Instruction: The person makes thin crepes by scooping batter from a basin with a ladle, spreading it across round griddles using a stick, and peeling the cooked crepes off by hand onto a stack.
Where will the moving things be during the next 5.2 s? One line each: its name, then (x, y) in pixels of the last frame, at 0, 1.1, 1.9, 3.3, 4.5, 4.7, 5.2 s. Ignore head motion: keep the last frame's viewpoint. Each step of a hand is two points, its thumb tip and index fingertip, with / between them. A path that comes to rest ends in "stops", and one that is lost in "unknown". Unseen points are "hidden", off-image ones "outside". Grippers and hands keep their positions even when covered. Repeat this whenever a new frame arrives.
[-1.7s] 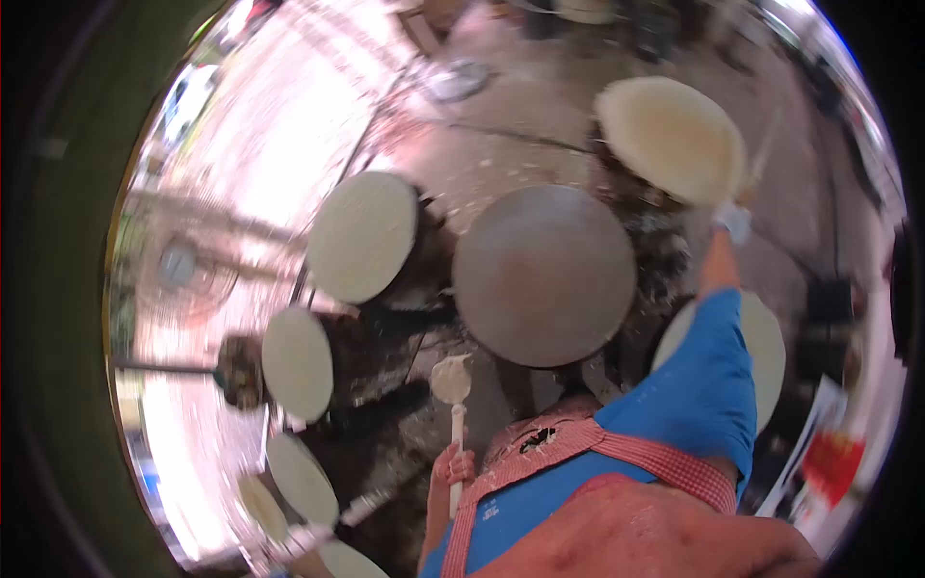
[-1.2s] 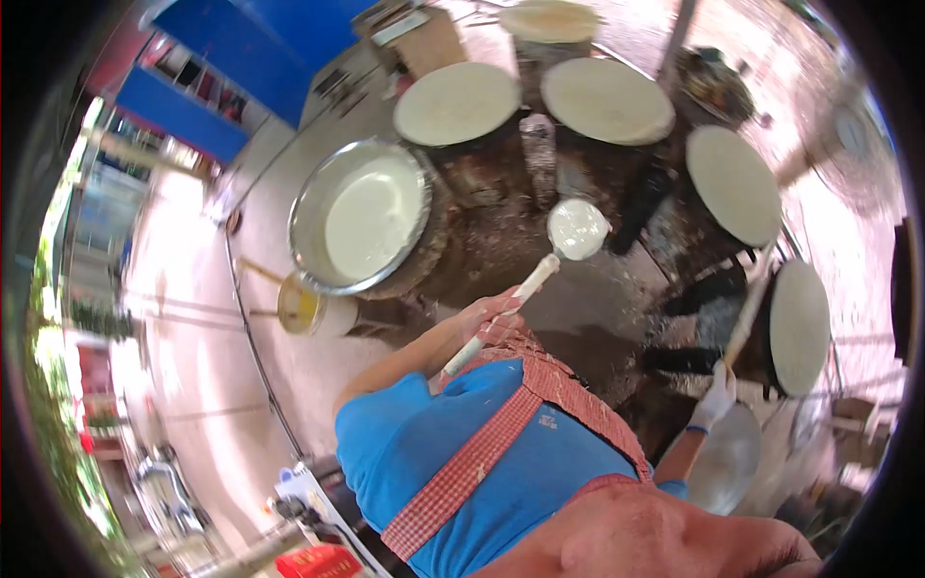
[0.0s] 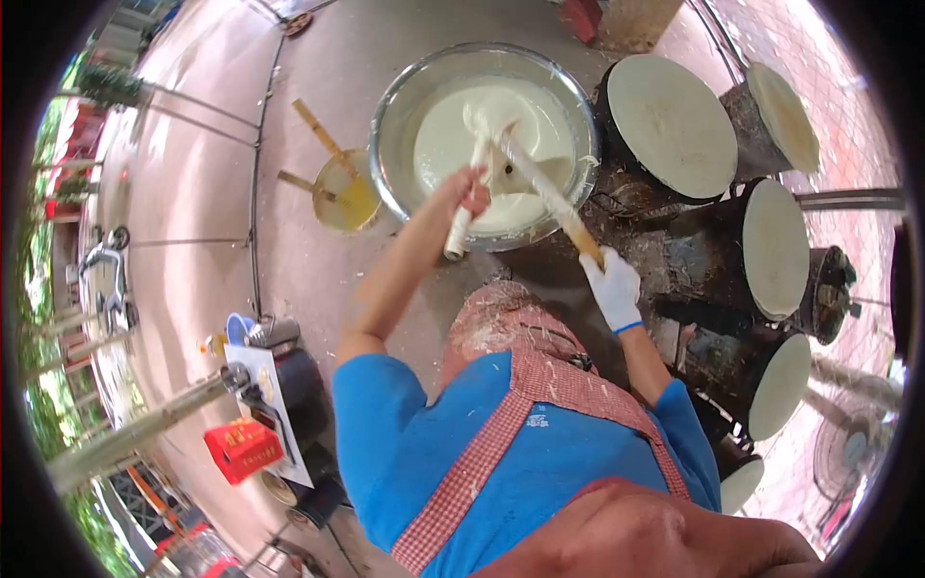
metal ladle with pale handle: (474, 181) (652, 235) (625, 574) (671, 513) (675, 473) (676, 464) (675, 446)
flat wooden spreading stick: (549, 195) (646, 325) outside (578, 573) (604, 560) (585, 577) (609, 566)
left hand: (484, 168)/(478, 175) (639, 239)/(641, 231) (620, 566)/(621, 566) (673, 492)/(679, 507) (664, 474)/(677, 463) (665, 466)/(676, 455) (667, 447)/(671, 441)
right hand: (586, 257)/(601, 254) (623, 397)/(622, 393) (511, 571)/(504, 568) (581, 555)/(579, 552) (574, 566)/(575, 560) (573, 577)/(573, 571) (579, 571)/(585, 568)

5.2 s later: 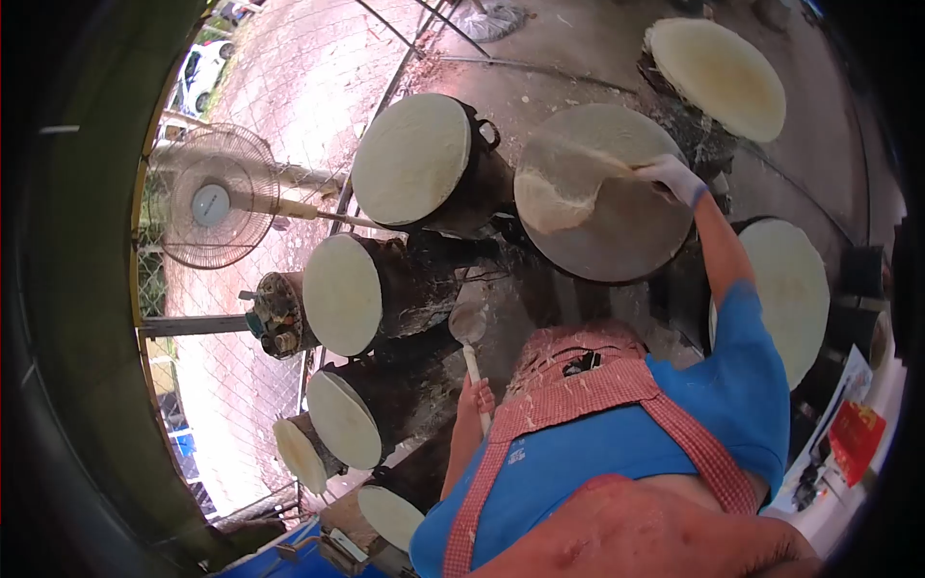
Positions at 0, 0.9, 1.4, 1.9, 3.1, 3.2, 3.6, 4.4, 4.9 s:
metal ladle with pale handle: (473, 364) (456, 362) (425, 359) (444, 372) (494, 366) (490, 367) (463, 358) (505, 271) (500, 312)
flat wooden spreading stick: (600, 160) (688, 297) (617, 292) (588, 275) (678, 166) (655, 216) (628, 258) (661, 255) (591, 285)
left hand: (481, 378)/(477, 369) (459, 381)/(459, 374) (420, 379)/(423, 376) (437, 401)/(453, 382) (492, 399)/(492, 386) (491, 398)/(491, 383) (459, 382)/(452, 395) (511, 288)/(505, 288) (511, 322)/(514, 331)
right hand: (650, 185)/(640, 176) (705, 381)/(704, 369) (613, 365)/(623, 354) (595, 323)/(603, 311) (680, 236)/(685, 226) (661, 264)/(664, 255) (639, 314)/(641, 305) (676, 310)/(685, 305) (622, 362)/(630, 353)

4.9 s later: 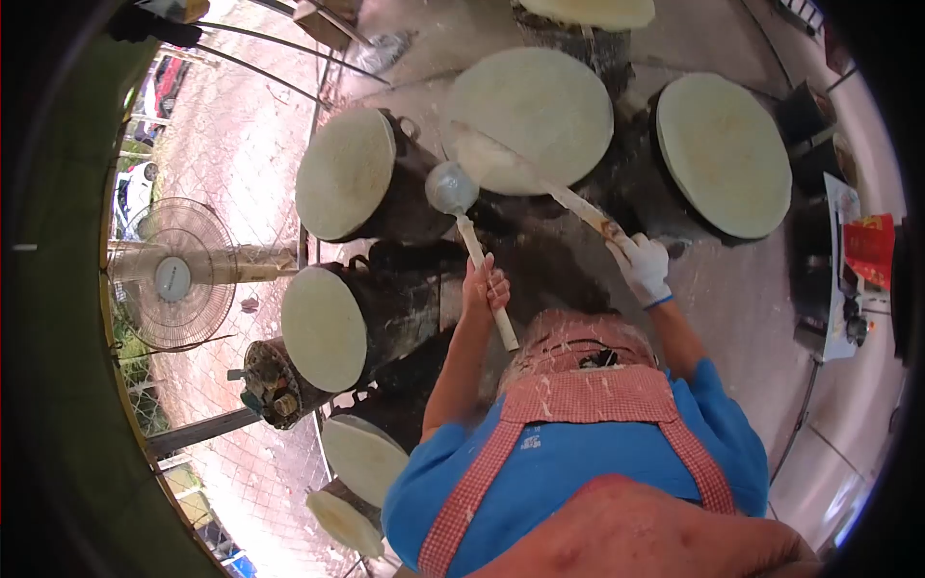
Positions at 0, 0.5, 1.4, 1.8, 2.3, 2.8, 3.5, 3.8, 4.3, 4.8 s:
metal ladle with pale handle: (471, 243) (525, 294) (515, 300) (498, 282) (509, 262) (497, 319) (542, 491) (544, 489) (515, 490) (532, 509)
flat wooden spreading stick: (546, 185) (611, 169) hidden hidden outside outside (433, 466) (437, 471) (355, 511) (283, 527)
thin round crepe: (723, 155) (723, 155) (794, 75) outside outside (557, 4) (557, 4) hidden hidden hidden
thin round crepe: (364, 458) (364, 458) (364, 458) (364, 458) (364, 458) (364, 458) (364, 458) (372, 468) (355, 484) (313, 501)
left hand: (486, 248)/(492, 256) (520, 314)/(537, 301) (511, 317)/(524, 305) (500, 301)/(509, 285) (511, 281)/(520, 263) (505, 325)/(508, 311) (554, 487)/(549, 483) (556, 486)/(545, 485) (525, 486)/(513, 485) (543, 505)/(530, 505)
right hand: (614, 245)/(616, 230) (669, 236)/(682, 233) unknown

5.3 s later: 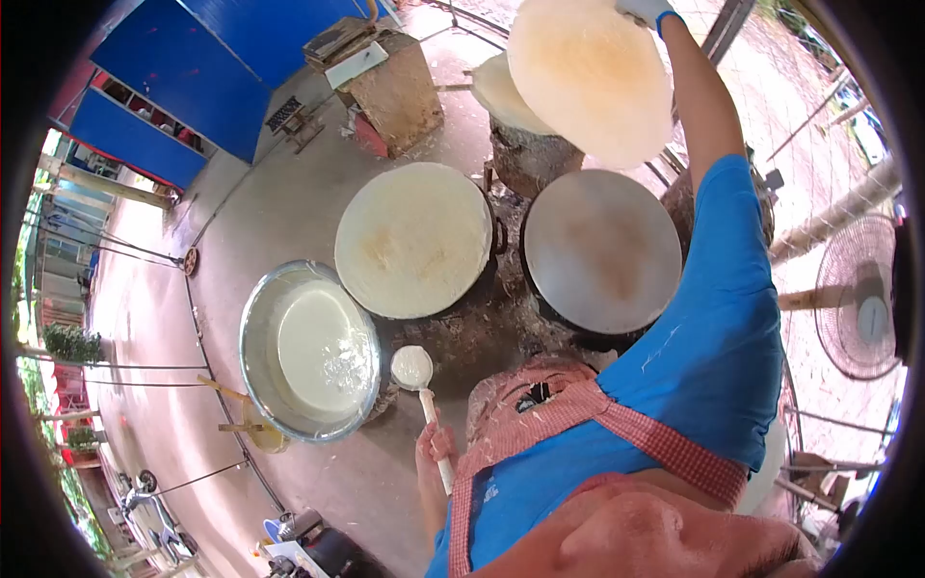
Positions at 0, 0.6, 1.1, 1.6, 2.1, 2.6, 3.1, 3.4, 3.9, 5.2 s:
metal ladle with pale handle: (428, 405) (436, 381) (411, 425) (378, 467) (380, 466) (386, 430) (394, 391) (390, 390) (371, 414) (331, 406)
flat wooden spreading stick: (639, 93) (627, 98) (568, 143) (473, 221) (361, 324) (513, 162) (628, 60) (629, 81) (463, 274) (333, 378)
thin round crepe: (590, 75) (540, 95) (530, 98) (530, 98) (530, 98) (530, 98) hidden hidden hidden hidden
thin round crepe: (413, 240) (413, 240) (413, 240) (413, 240) (406, 239) (422, 104) (543, 85) stops
left hand: (429, 425)/(435, 411) (441, 405)/(447, 389) (416, 438)/(419, 422) (383, 479)/(387, 466) (384, 482)/(388, 472) (391, 447)/(393, 441) (396, 412)/(401, 400) (392, 411)/(398, 398) (369, 433)/(377, 418) (335, 404)/(335, 406)
right hand: (628, 10)/(632, 15) (596, 122)/(599, 127) (494, 266)/(500, 260) (450, 268)/(457, 255) (427, 294)/(427, 288) (436, 59)/(445, 56) (596, 99)/(595, 109) (599, 120)/(602, 132) (502, 324)/(517, 331) (364, 391)/(377, 380)

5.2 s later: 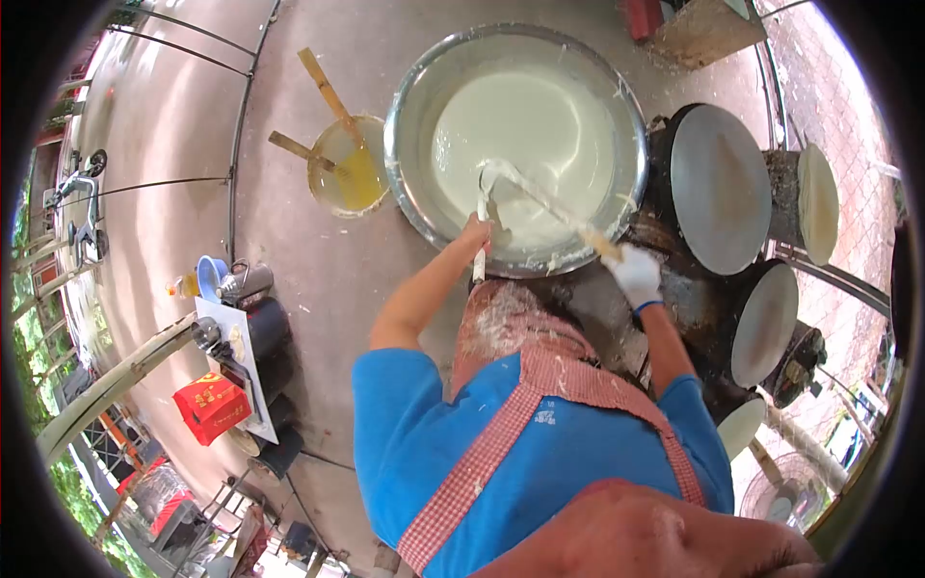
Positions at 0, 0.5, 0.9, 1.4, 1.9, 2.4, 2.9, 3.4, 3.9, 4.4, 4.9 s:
metal ladle with pale handle: (483, 217) (562, 238) (543, 233) (702, 328) (789, 364) (796, 324) (742, 289) (741, 300) (722, 316) (684, 328) (669, 330)
flat wooden spreading stick: (556, 211) (666, 203) (637, 244) (689, 368) (755, 435) (774, 372) (778, 377) (784, 344) (779, 383) (785, 340) (759, 333)
left hand: (492, 220)/(487, 220) (581, 269)/(568, 228) (527, 266)/(521, 236) (695, 322)/(698, 335) (774, 377)/(781, 359) (781, 323)/(800, 320) (720, 302)/(739, 285) (717, 314)/(736, 296) (703, 342)/(716, 313) (669, 357)/(677, 326) (657, 360)/(661, 330)
right hand: (600, 265)/(615, 264) (687, 286)/(702, 270) (652, 312)/(647, 295) (666, 416)/(664, 402) (711, 466)/(717, 464) (745, 402)/(744, 398) (755, 384)/(755, 379) (755, 379)/(754, 372) (764, 395)/(763, 387) (769, 383)/(766, 373) (757, 370)/(750, 369)

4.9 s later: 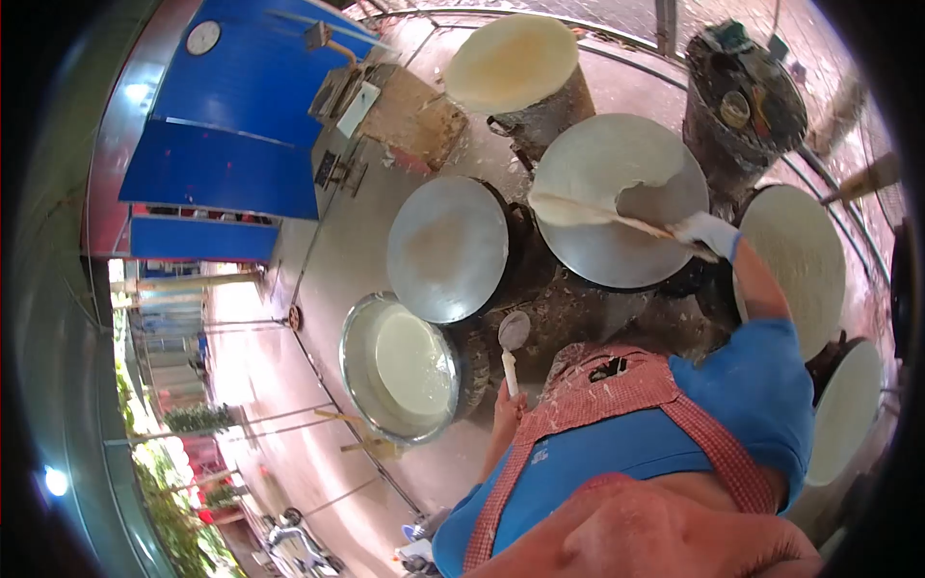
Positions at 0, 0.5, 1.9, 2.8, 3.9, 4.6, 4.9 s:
metal ladle with pale handle: (510, 368) (504, 388) (461, 420) (505, 399) (489, 394) (546, 278) (559, 322)
flat wooden spreading stick: (614, 218) (627, 231) (627, 306) (684, 248) (669, 268) (701, 260) (631, 290)
left hand: (523, 396)/(509, 374) (515, 411)/(504, 396) (463, 445)/(464, 426) (502, 423)/(503, 417) (487, 410)/(480, 420) (561, 289)/(550, 287) (570, 319)/(567, 321)
right hand: (672, 226)/(673, 233) (701, 227)/(695, 227) (630, 353)/(637, 349) (676, 304)/(681, 299) (679, 311)/(684, 301) (702, 313)/(710, 306) (654, 348)/(661, 338)

